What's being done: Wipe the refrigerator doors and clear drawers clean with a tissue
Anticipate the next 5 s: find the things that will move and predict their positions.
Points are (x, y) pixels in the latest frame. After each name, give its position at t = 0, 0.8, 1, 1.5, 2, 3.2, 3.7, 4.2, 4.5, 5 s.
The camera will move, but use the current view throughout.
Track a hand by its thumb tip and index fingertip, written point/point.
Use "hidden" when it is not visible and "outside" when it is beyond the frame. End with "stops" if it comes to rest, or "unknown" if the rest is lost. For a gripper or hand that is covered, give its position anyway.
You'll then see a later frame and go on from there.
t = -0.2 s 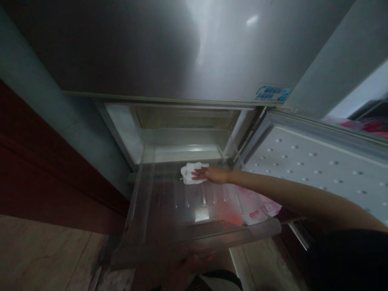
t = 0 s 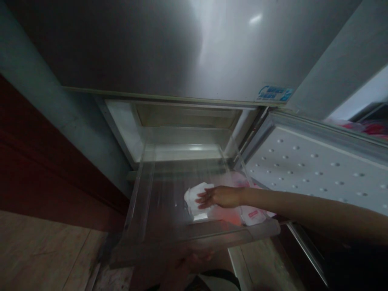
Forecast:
white tissue: (198, 199) (193, 152) (195, 167) (194, 159) (193, 151) (201, 194) (201, 194) (199, 190) (203, 183) (216, 176)
left hand: (196, 252)/(207, 254) (196, 251)/(207, 255) (197, 252)/(208, 257) (195, 253)/(206, 255) (195, 252)/(207, 255) (204, 243)/(215, 246) unknown
right hand: (213, 202)/(199, 212) (200, 161)/(188, 162) (205, 173)/(191, 175) unknown

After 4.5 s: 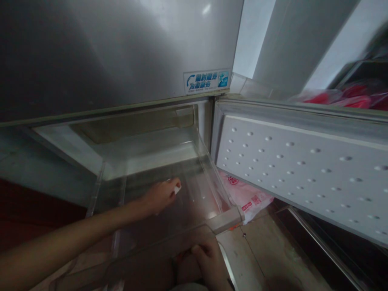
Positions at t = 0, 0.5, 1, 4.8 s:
white tissue: (173, 188) (186, 179) (189, 188) (178, 166)
left hand: (171, 192)/(179, 188) (176, 182)/(183, 178) (180, 198)/(194, 190) (174, 174)/(184, 173)

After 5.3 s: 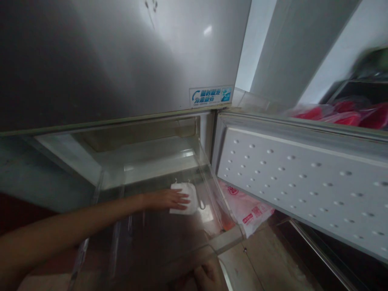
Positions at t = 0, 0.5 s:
white tissue: (184, 199) (175, 161)
left hand: (176, 207)/(188, 212) (174, 167)/(183, 166)

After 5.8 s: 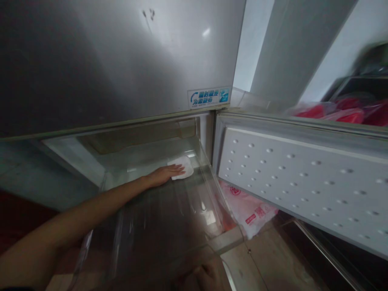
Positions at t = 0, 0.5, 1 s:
white tissue: (181, 168) (185, 217) (177, 160)
left hand: (174, 174)/(185, 174) (173, 227)/(182, 236) (172, 165)/(181, 165)

